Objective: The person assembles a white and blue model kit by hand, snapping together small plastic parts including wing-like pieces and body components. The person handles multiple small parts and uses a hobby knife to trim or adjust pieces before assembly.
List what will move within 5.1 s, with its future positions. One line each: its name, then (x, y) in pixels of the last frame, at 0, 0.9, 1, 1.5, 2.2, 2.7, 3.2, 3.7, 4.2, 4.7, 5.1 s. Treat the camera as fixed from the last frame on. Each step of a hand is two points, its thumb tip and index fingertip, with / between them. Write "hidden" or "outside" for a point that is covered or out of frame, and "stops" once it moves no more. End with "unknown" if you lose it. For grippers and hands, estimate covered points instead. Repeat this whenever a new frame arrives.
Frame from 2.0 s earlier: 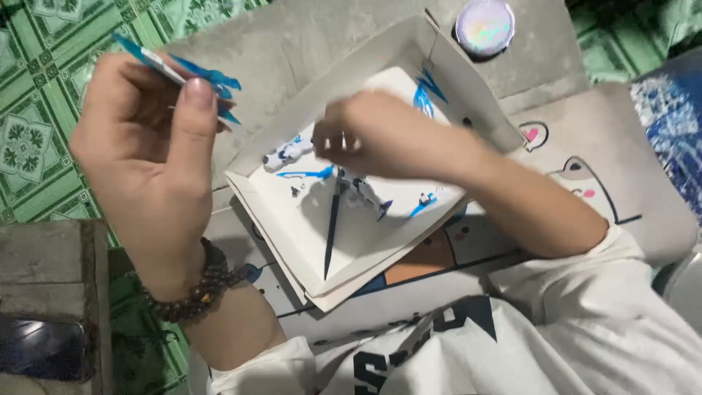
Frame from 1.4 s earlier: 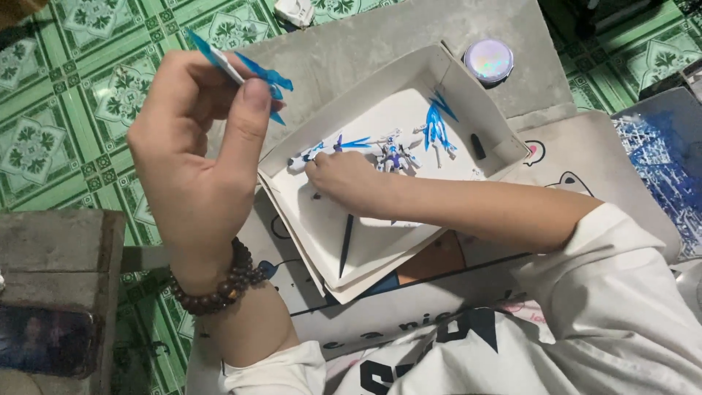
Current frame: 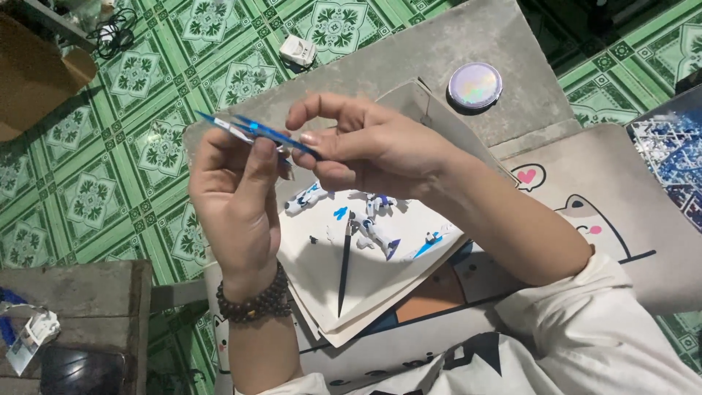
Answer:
blue and white wing assembly: (247, 134) (261, 133) (262, 133) (258, 140) (271, 139) (278, 136) (293, 114) (325, 81) (312, 98) (290, 133) (293, 127)
blue and white blade piece: (274, 135) (273, 106) (274, 105) (272, 117) (284, 117) (285, 104) (314, 90) (340, 51) (327, 74) (314, 108) (318, 103)
small translucent blue part: (341, 213) (341, 213) (341, 213) (341, 213) (341, 213) (341, 213) (341, 213) (344, 209) (282, 154) (295, 167) (285, 148)
left hand: (265, 144)/(254, 143) (285, 141)/(272, 132) (283, 141)/(270, 131) (289, 149)/(268, 137) (293, 150)/(274, 137) (276, 141)/(272, 147) (267, 144)/(279, 136) (341, 215)/(335, 208) (262, 150)/(254, 150) (287, 170)/(275, 167) (283, 154)/(236, 134)
right hand: (307, 144)/(295, 129) (299, 136)/(305, 127) (301, 135)/(307, 129) (296, 140)/(307, 139) (297, 141)/(295, 137) (306, 134)/(297, 120) (317, 122)/(311, 103) (344, 96)/(332, 62) (332, 113)/(317, 95) (316, 147)/(316, 133) (318, 142)/(323, 129)

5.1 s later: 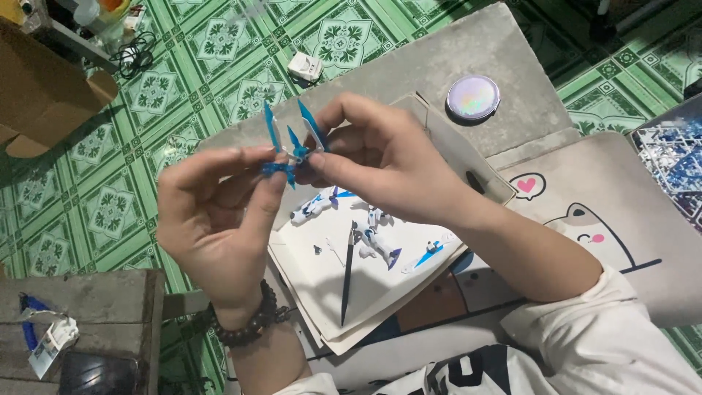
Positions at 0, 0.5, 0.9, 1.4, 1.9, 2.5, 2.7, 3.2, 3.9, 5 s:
blue and white wing assembly: (287, 148) (291, 138) (284, 134) (278, 137) (275, 142) (290, 144) (304, 149) (306, 138) (291, 194) (282, 216)
blue and white blade piece: (311, 125) (328, 124) (321, 130) (318, 144) (317, 152) hidden hidden hidden hidden hidden
small translucent blue part: (278, 169) (279, 166) (279, 151) hidden hidden hidden hidden hidden hidden hidden
left hand: (280, 173)/(235, 156) (281, 174)/(263, 164) (280, 156)/(261, 149) (272, 153)/(263, 156) (266, 161)/(256, 162) (281, 152)/(280, 168) (292, 159)/(285, 165) (306, 180)/(287, 163) (285, 193)/(282, 181) (300, 260)/(272, 201)
right hand: (311, 162)/(315, 149) (306, 157)/(309, 127) (305, 159)/(281, 137) (298, 167)/(273, 140) (295, 173)/(283, 157) (303, 156)/(283, 122) (311, 151)/(294, 131) (325, 140)/(314, 141) (305, 198)/(297, 179) (319, 201)/(295, 205)

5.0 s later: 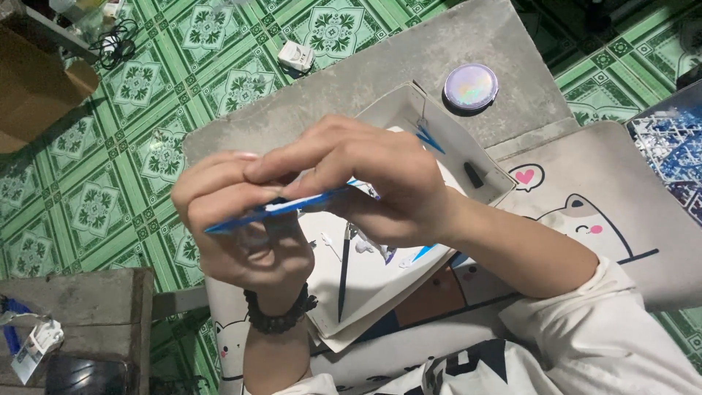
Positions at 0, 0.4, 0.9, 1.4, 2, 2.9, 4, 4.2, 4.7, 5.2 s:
blue and white wing assembly: (280, 210) (305, 183) (306, 171) (294, 201) (296, 219) (300, 207) (296, 192) (293, 188) (285, 167) (284, 166)
left hand: (301, 257)/(268, 193) (297, 196)/(291, 172) (313, 177)/(298, 171) (278, 193)/(280, 182) (274, 201)/(286, 192) (271, 191)/(280, 187) (283, 209)/(280, 183) (295, 190)/(280, 184) (286, 184)/(280, 182) (284, 179)/(284, 183)
right hand: (320, 192)/(293, 197) (326, 172)/(314, 166) (317, 158)/(315, 153) (319, 185)/(308, 180) (325, 189)/(310, 192) (328, 183)/(307, 184) (313, 181)/(312, 176) (305, 180)/(317, 162) (314, 157)/(340, 74) (312, 168)/(339, 107)

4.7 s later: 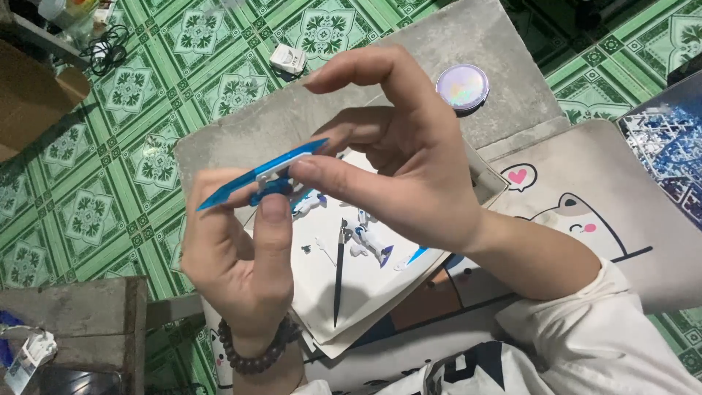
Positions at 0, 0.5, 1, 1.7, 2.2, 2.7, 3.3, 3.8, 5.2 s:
blue and white wing assembly: (269, 178) (269, 177) (262, 187) (251, 214) (252, 209) (258, 205) (279, 213) (273, 224) (271, 218)
left hand: (271, 195)/(266, 192) (269, 189)/(270, 192) (264, 189)/(270, 194) (259, 211)/(261, 204) (247, 225)/(259, 215) (242, 225)/(263, 237) (256, 205)/(273, 228) (280, 226)/(238, 202) (276, 233)/(251, 217)
right hand: (298, 168)/(321, 83) (296, 178)/(321, 116) (297, 188)/(331, 130) (300, 217)/(327, 146) (302, 206)/(300, 126) (295, 207)/(304, 118) (289, 209)/(275, 196) (295, 216)/(278, 202) (285, 219)/(253, 204)

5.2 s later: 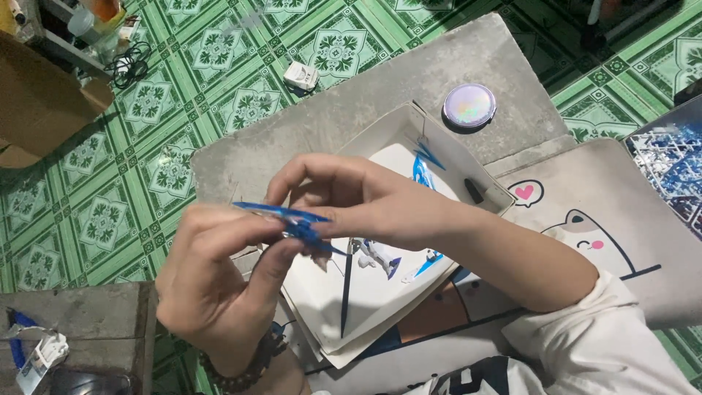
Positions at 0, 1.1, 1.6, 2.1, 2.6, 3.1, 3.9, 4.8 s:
blue and white wing assembly: (291, 222) (285, 238) (297, 252) (300, 261) (298, 268) (286, 247) (293, 211) (307, 230)
left hand: (295, 235)/(272, 220) (296, 225)/(283, 209) (275, 253)/(287, 246) (277, 265)/(295, 260) (277, 247)/(300, 255) (294, 255)/(284, 238) (293, 223)/(284, 210) (312, 261)/(291, 239)
right hand: (304, 222)/(274, 209) (315, 207)/(302, 208) (314, 240)/(308, 233) (317, 249)/(326, 249) (327, 240)/(303, 226) (316, 232)/(303, 215) (326, 216)/(309, 205) (317, 235)/(325, 229)

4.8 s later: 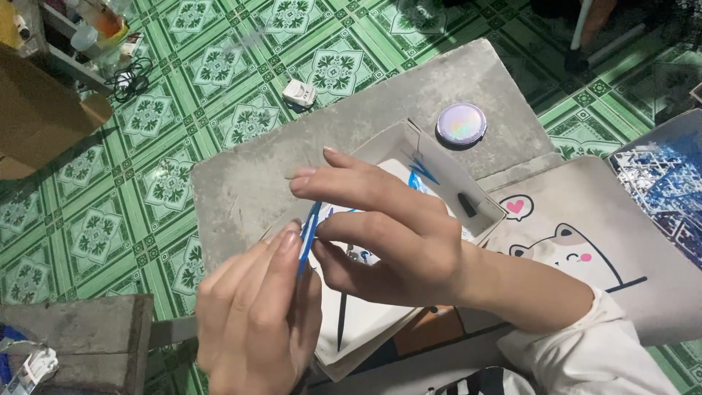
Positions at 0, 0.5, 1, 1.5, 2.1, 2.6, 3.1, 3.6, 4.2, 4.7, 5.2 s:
blue and white wing assembly: (308, 235) (322, 236) (325, 247) (325, 255) (295, 195) (283, 212) (271, 240) (263, 231) (268, 254) (287, 260) (292, 252)
left hand: (312, 264)/(293, 243) (318, 248)/(306, 240) (321, 271)/(305, 280) (318, 293)/(302, 312) (300, 213)/(279, 207) (311, 213)/(274, 216) (304, 226)/(282, 219) (296, 211)/(278, 214) (296, 219)/(280, 231) (288, 245)/(283, 225) (252, 284)/(208, 291)
right hand: (318, 240)/(326, 234) (335, 244)/(334, 234) (341, 284)/(331, 244) (355, 254)/(340, 246) (319, 208)/(306, 186) (332, 211)/(300, 201) (350, 203)/(302, 214) (340, 207)/(295, 209) (340, 218)/(296, 222) (352, 216)/(305, 224) (350, 224)/(310, 229)

